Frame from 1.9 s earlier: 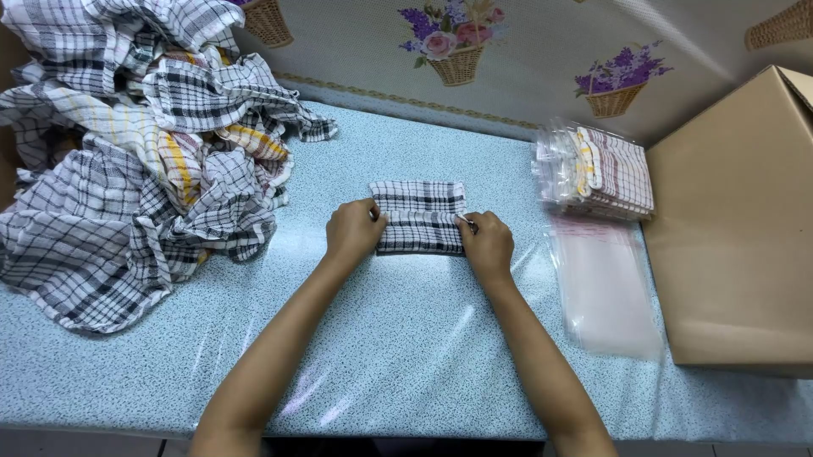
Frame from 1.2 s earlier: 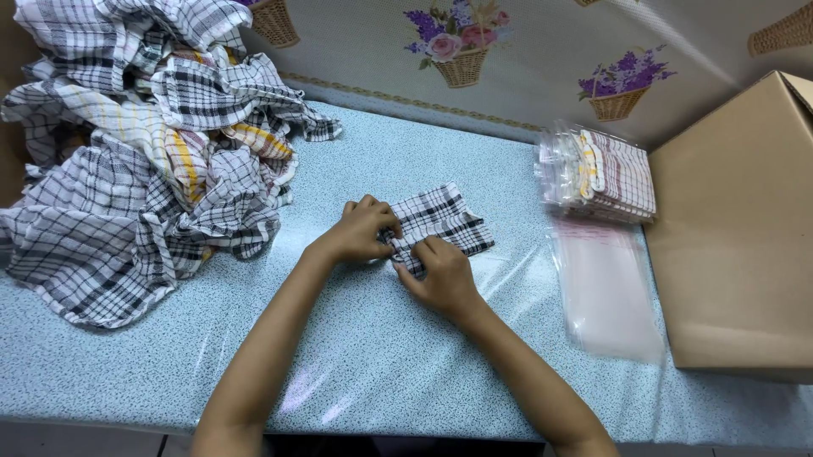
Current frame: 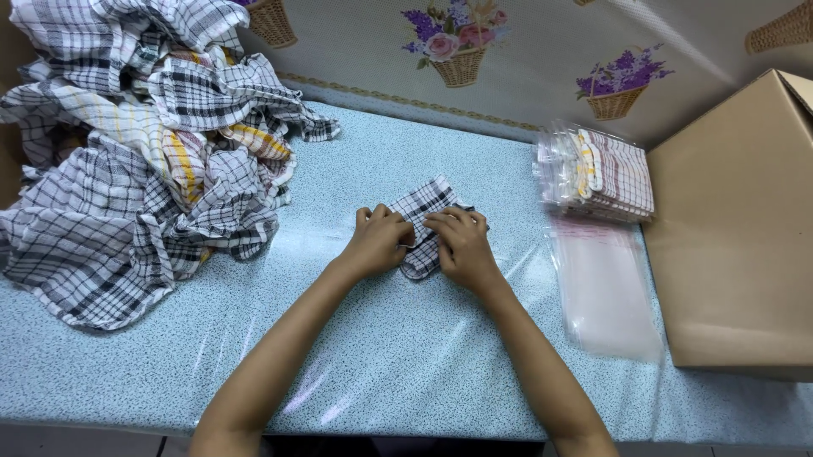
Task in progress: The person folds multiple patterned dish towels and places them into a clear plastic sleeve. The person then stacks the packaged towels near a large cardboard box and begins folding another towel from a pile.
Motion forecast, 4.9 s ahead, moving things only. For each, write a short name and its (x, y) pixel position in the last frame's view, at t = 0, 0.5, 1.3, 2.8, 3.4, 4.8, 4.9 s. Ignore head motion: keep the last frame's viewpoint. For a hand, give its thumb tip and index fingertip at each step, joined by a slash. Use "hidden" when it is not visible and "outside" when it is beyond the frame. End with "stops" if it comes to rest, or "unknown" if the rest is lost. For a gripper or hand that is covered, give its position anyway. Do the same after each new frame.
black and white plaid dish towel: (427, 227) (426, 233) (432, 230) (417, 216) (434, 229) (441, 271) (441, 271)
left hand: (404, 250)/(410, 242) (393, 249)/(403, 239) (390, 248)/(395, 238) (418, 235)/(408, 201) (427, 230)/(422, 218) (436, 256)/(467, 239) (435, 254)/(467, 239)
right hand: (445, 239)/(423, 224) (464, 233)/(461, 224) (394, 274)/(403, 275) (433, 233)/(437, 207) (445, 249)/(459, 237) (473, 284)/(451, 288) (472, 281)/(454, 288)

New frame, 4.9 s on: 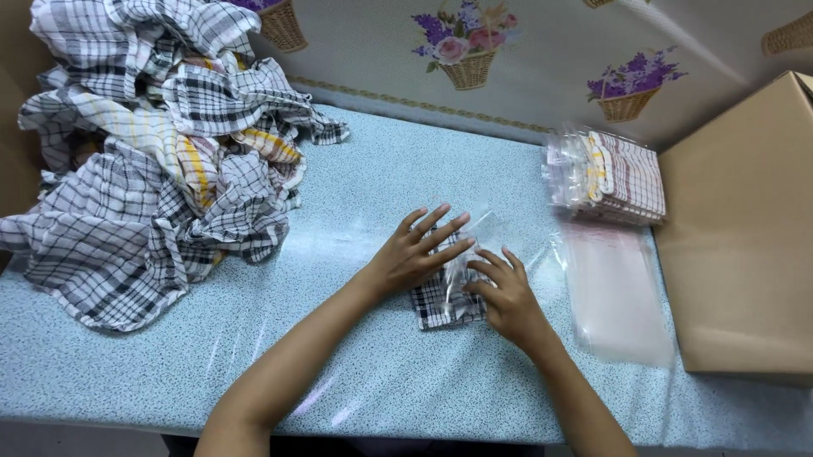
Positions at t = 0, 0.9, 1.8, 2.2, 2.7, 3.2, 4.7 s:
clear plastic sleeve: (467, 260) (445, 224) (450, 204) (456, 206) (460, 229) (480, 241) (451, 199)
left hand: (444, 256)/(476, 243) (406, 224)/(409, 217) (406, 207)/(400, 192) (411, 209)/(404, 195) (418, 215)/(415, 212) (419, 215)/(417, 218) (416, 209)/(413, 206)
right hand: (481, 285)/(463, 291) (495, 260)/(482, 253) (499, 256)/(513, 229) (507, 251)/(504, 242) (515, 249)/(511, 245) (531, 243)/(531, 246) (434, 234)/(420, 229)

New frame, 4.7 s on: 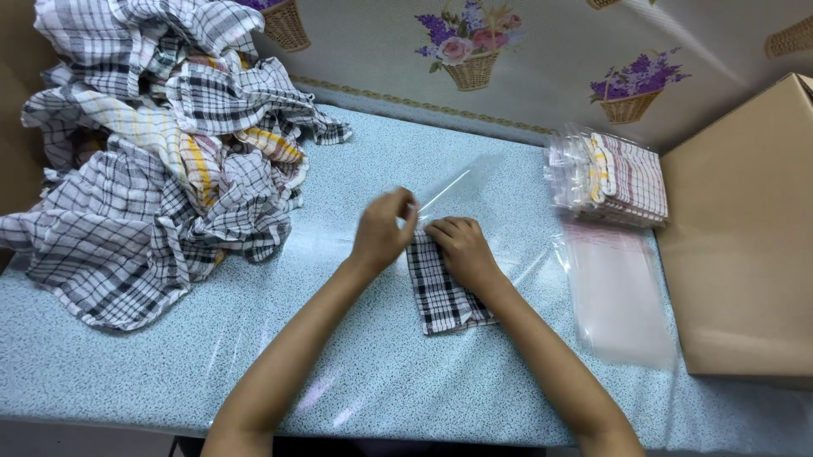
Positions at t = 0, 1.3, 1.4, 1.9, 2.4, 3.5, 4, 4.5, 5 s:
black and white plaid dish towel: (448, 281) (467, 296) (466, 295) (465, 297) (467, 291) (452, 261) (452, 262) (462, 260) (467, 246)
clear plastic sleeve: (455, 201) (412, 174) (409, 174) (413, 178) (415, 184) stops
right hand: (437, 235)/(424, 230) (463, 262)/(459, 245) (465, 263)/(454, 234) (459, 261)/(441, 232) (464, 254)/(462, 245) (415, 265)/(408, 245) (438, 236)/(451, 219) (442, 249)/(443, 223) (419, 256)/(410, 240)

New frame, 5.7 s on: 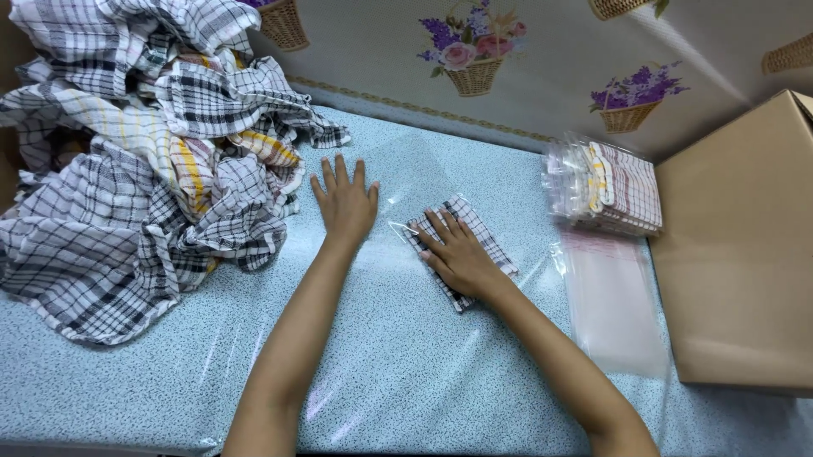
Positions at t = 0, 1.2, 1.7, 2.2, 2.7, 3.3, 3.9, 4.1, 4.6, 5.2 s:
black and white plaid dish towel: (460, 251) (432, 221) (422, 205) (446, 223) (437, 241) (432, 227) (433, 219) (433, 218) (436, 228) (436, 232)
clear plastic sleeve: (412, 196) (411, 194) (414, 187) (438, 210) (437, 223) (435, 225) (436, 223) (435, 222) (438, 228) (439, 233)
left hand: (375, 184)/(360, 165) (365, 178)/(355, 161) (362, 177)/(351, 163) (381, 178)/(379, 176) (391, 188)/(393, 179) (389, 187)/(393, 176) (390, 189)/(394, 175) (425, 203)/(427, 186) (414, 200)/(409, 200) (426, 212)/(424, 192)
right hand: (418, 252)/(411, 228) (412, 230)/(405, 202) (401, 210)/(397, 186) (425, 239)/(431, 216) (419, 266)/(417, 233) (415, 249)/(415, 220) (412, 236)/(413, 208) (411, 240)/(416, 214) (431, 260)/(433, 233) (435, 268)/(438, 234)

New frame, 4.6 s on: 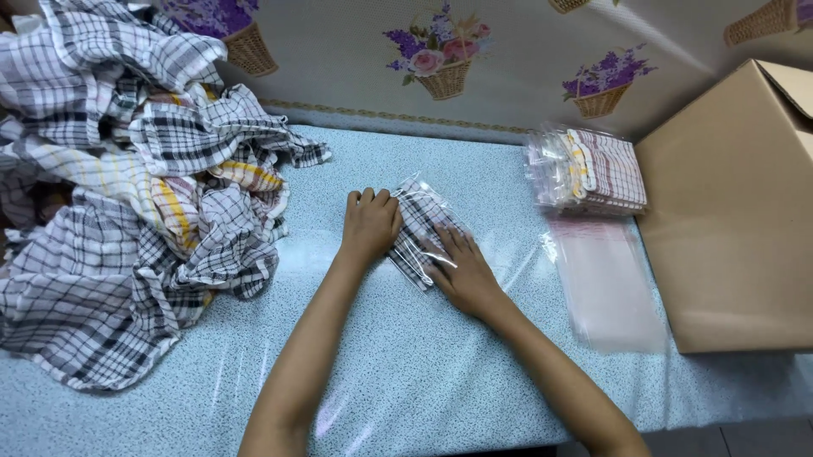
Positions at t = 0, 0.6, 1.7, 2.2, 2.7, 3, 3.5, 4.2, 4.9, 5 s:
black and white plaid dish towel: (423, 234) (424, 239) (418, 234) (419, 235) (420, 236) (420, 235) (420, 235) (422, 238) (428, 250) (428, 249)
clear plastic sleeve: (426, 234) (427, 239) (422, 236) (422, 237) (424, 238) (424, 237) (424, 237) (425, 239) (429, 251) (429, 251)
left hand: (399, 208)/(394, 208) (412, 220)/(408, 200) (408, 224)/(394, 199) (411, 228)/(396, 199) (414, 231)/(397, 200) (418, 233)/(399, 199) (426, 236)/(412, 202) (388, 196)/(392, 188) (383, 191)/(401, 190) (379, 191)/(399, 191)
right hand: (421, 267)/(421, 240) (426, 274)/(426, 239) (454, 253)/(467, 254) (451, 254)/(447, 249) (450, 258)/(443, 256) (444, 260)/(442, 256) (447, 255)/(442, 257) (425, 276)/(423, 248) (392, 253)/(391, 223) (391, 253)/(391, 222)

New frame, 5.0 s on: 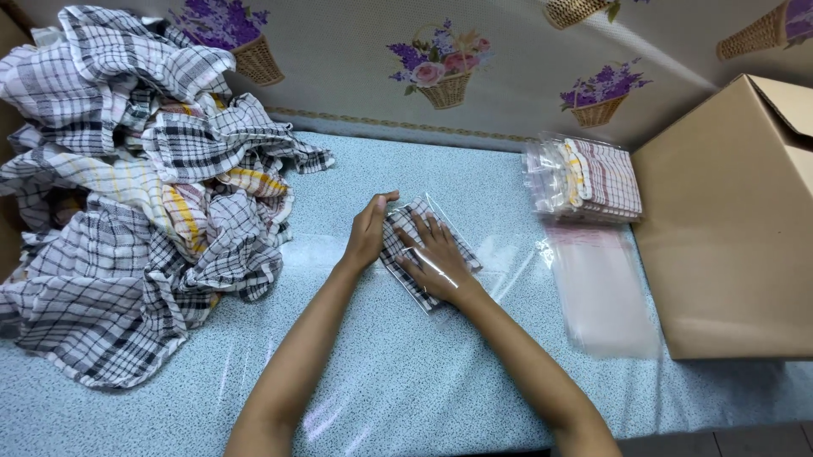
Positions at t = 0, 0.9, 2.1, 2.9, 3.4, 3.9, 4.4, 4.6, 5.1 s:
black and white plaid dish towel: (429, 254) (430, 255) (427, 248) (439, 287) (442, 294) (478, 258) (582, 148) (602, 168) (602, 167)
clear plastic sleeve: (431, 255) (431, 257) (436, 249) (444, 280) (445, 287) (481, 252) (576, 147) (594, 167) (595, 167)
left hand: (382, 197)/(402, 197) (428, 232)/(421, 211) (437, 242)/(400, 217) (435, 237)/(414, 239) (441, 250)/(438, 237) (445, 230)/(437, 221) (442, 248)/(431, 224) (439, 248)/(430, 226) (612, 157)/(604, 141)
right hand: (393, 257)/(394, 227) (410, 281)/(415, 251) (471, 278)/(473, 248) (483, 266)/(508, 255) (477, 272)/(505, 253) (503, 262)/(505, 249) (604, 173)/(604, 156) (587, 197)/(591, 166) (621, 154)/(619, 140)

